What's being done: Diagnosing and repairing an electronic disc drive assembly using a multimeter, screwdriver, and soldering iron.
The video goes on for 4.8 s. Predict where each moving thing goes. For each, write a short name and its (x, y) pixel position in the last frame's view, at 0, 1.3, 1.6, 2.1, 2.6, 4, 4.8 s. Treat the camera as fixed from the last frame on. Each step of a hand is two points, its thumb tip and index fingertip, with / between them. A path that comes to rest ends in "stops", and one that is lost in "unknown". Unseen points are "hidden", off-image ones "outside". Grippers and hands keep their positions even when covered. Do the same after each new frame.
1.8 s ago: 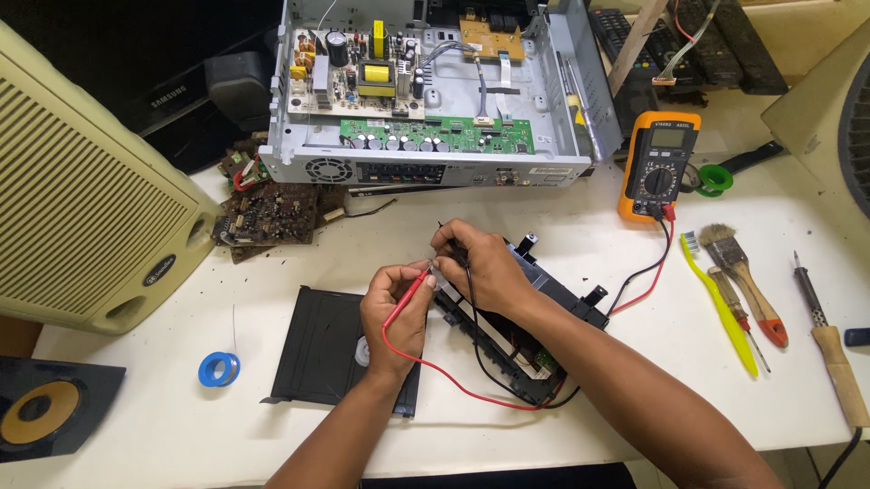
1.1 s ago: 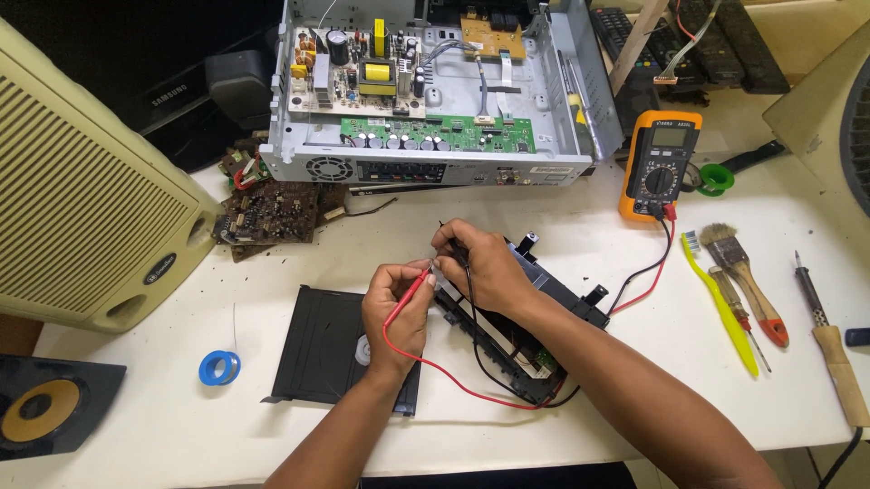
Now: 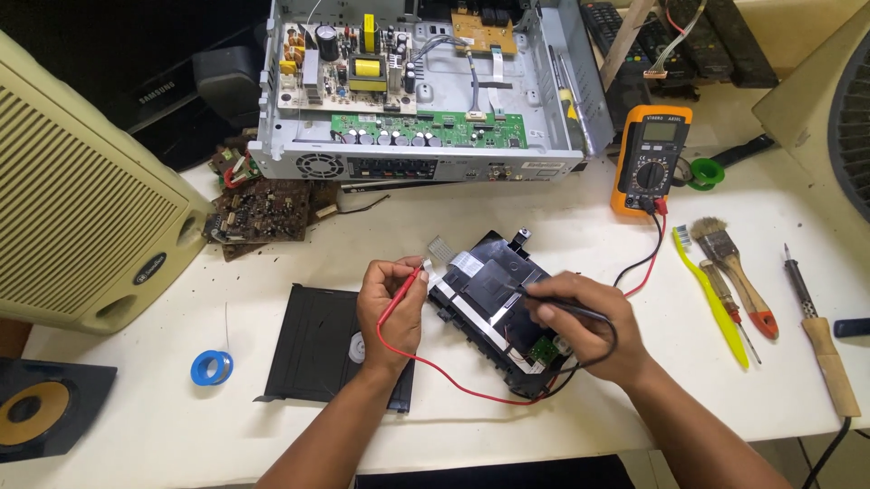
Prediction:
black multimeter probe: (560, 303) (603, 346) (603, 347) (603, 349) (603, 351) (603, 353) (666, 458)
right hand: (541, 308)/(527, 291) (578, 352)/(570, 353) (576, 353)/(569, 354) (575, 355)/(566, 354) (574, 358)/(565, 355) (572, 360)/(566, 355) (680, 485)/(652, 482)

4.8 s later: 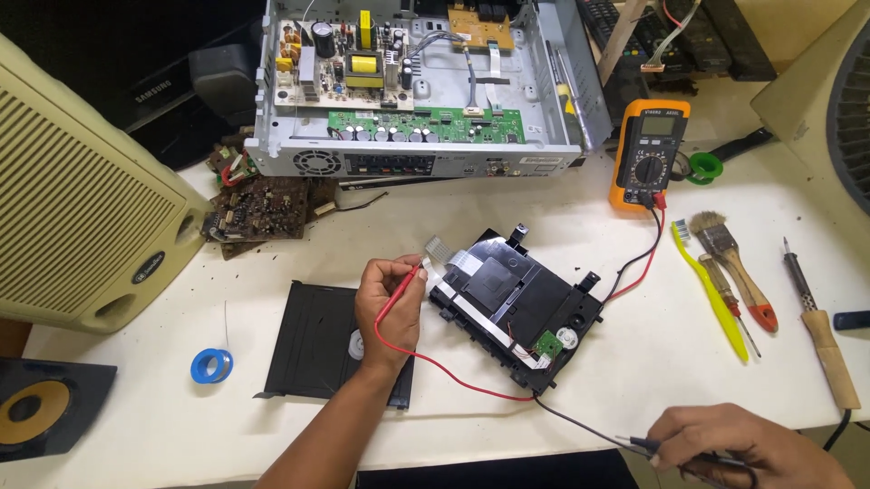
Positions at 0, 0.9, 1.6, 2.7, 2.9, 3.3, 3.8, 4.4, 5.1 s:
black multimeter probe: (666, 451) (499, 342) (449, 379) (535, 473) outside (649, 458) (830, 388) (556, 270) (460, 232)
right hand: (680, 478)/(653, 475) (499, 346)/(500, 339) (451, 338)/(453, 341) outside (562, 485)/outside (669, 478)/(650, 485) (769, 439)/(739, 437) (540, 292)/(514, 276) (437, 258)/(431, 254)

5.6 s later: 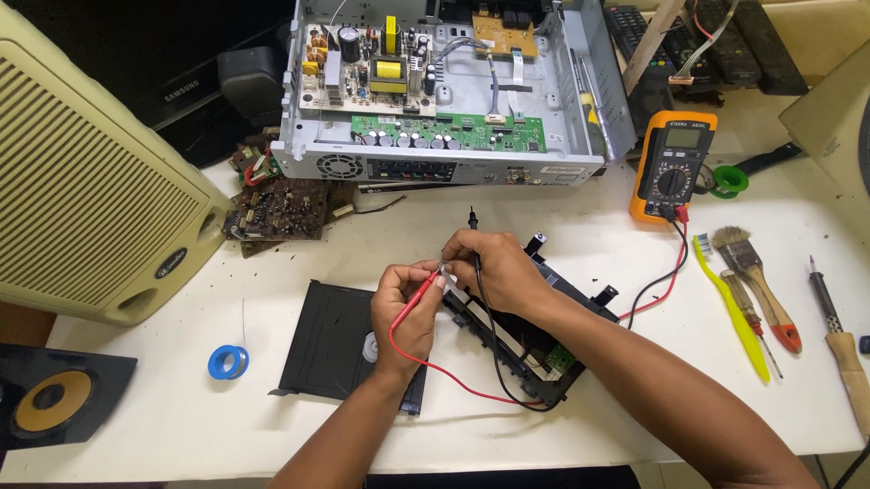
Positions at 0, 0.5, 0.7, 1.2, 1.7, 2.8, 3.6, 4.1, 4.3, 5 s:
black multimeter probe: (474, 238) (473, 236) (472, 236) (473, 236) (471, 236) (603, 334) (624, 356) stops
right hand: (451, 265)/(446, 262) (453, 264)/(445, 262) (453, 263)/(445, 262) (451, 264)/(446, 263) (452, 265)/(445, 264) (627, 350)/(582, 317) (603, 358)/(600, 359) (597, 356)/(595, 361) (597, 356)/(593, 361) (593, 360)/(590, 369)

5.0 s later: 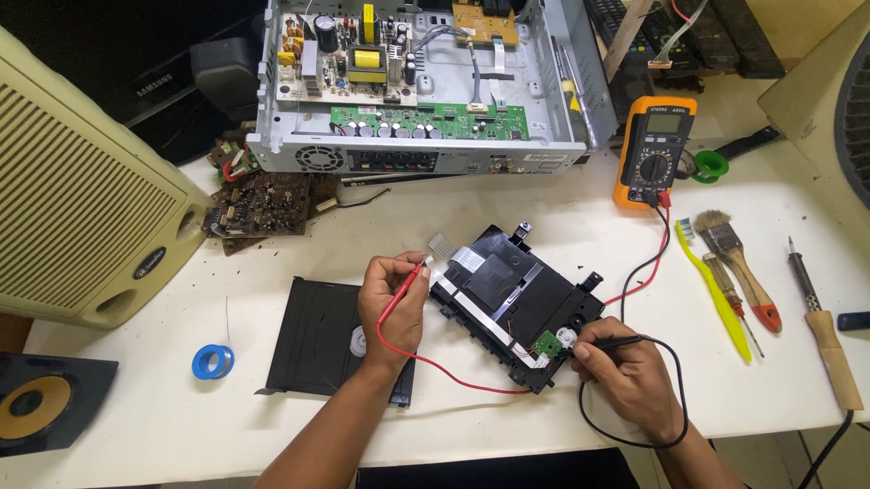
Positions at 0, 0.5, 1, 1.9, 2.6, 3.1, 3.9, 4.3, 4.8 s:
black multimeter probe: (608, 344) (607, 344) (607, 343) (509, 261) (459, 242) (460, 241) (459, 241) (459, 241) (467, 242)
right hand: (580, 346)/(577, 354) (580, 347)/(579, 354) (581, 347)/(579, 354) (484, 265)/(475, 258) (443, 261)/(437, 249) (443, 262)/(438, 249) (443, 263)/(437, 249) (441, 262)/(437, 249) (451, 253)/(440, 244)

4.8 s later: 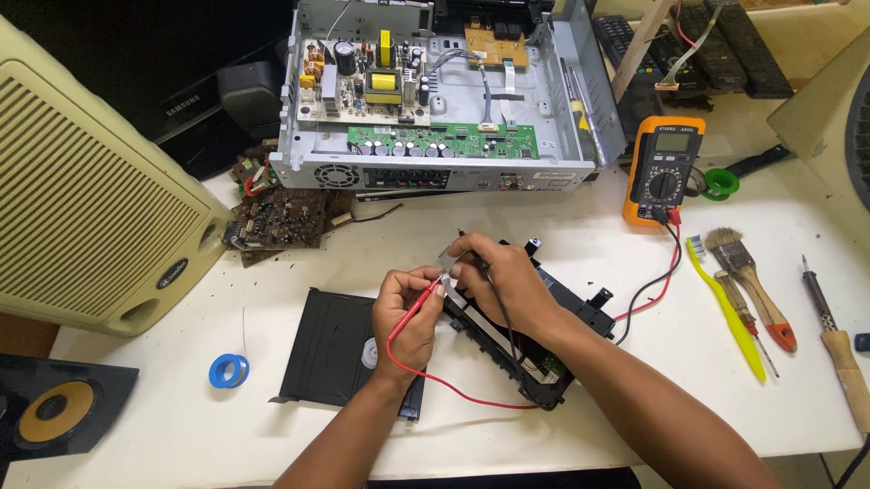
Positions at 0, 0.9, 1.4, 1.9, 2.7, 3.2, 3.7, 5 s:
black multimeter probe: (477, 257) (622, 350) (615, 351) stops
right hand: (461, 267)/(450, 258) (601, 356)/(591, 350) (593, 354)/(585, 358) (590, 356)/(583, 362) stops

